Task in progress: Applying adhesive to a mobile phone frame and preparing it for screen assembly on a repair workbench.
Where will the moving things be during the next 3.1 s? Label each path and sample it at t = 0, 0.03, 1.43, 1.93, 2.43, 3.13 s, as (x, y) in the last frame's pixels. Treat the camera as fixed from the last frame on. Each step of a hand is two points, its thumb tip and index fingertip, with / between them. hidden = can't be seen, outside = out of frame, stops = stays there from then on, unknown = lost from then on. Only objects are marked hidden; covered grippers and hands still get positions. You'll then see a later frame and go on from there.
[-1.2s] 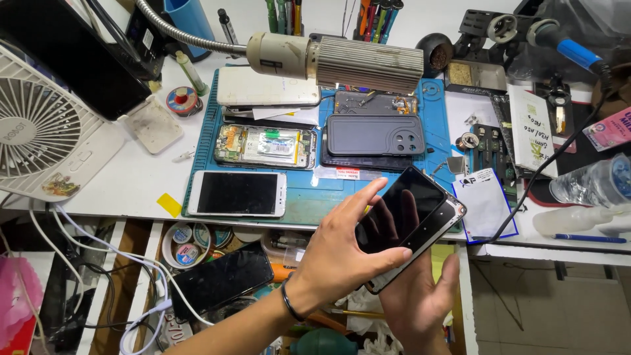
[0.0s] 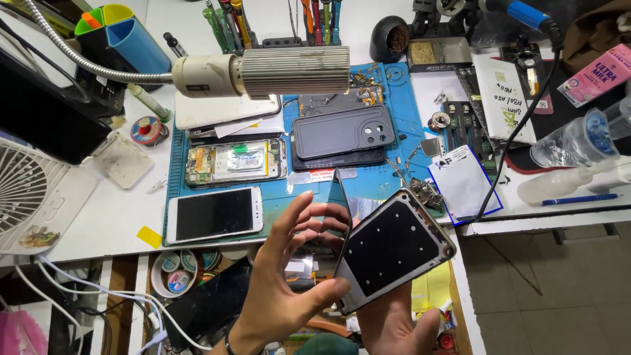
black phone screen panel: (341, 225) (342, 225) (369, 225) (366, 228) (347, 223) (317, 224)
silver phone frame with black center: (392, 250) (394, 252) (381, 235) (381, 236) (379, 236) (354, 245)
left hand: (344, 277)/(308, 194) (345, 280)/(307, 195) (374, 263)/(360, 216) (370, 264)/(356, 218) (354, 258)/(342, 209) (312, 227)/(336, 202)
right hand: (436, 298)/(387, 233) (436, 298)/(388, 233) (419, 267)/(374, 220) (418, 269)/(373, 220) (418, 267)/(363, 215) (416, 247)/(357, 213)

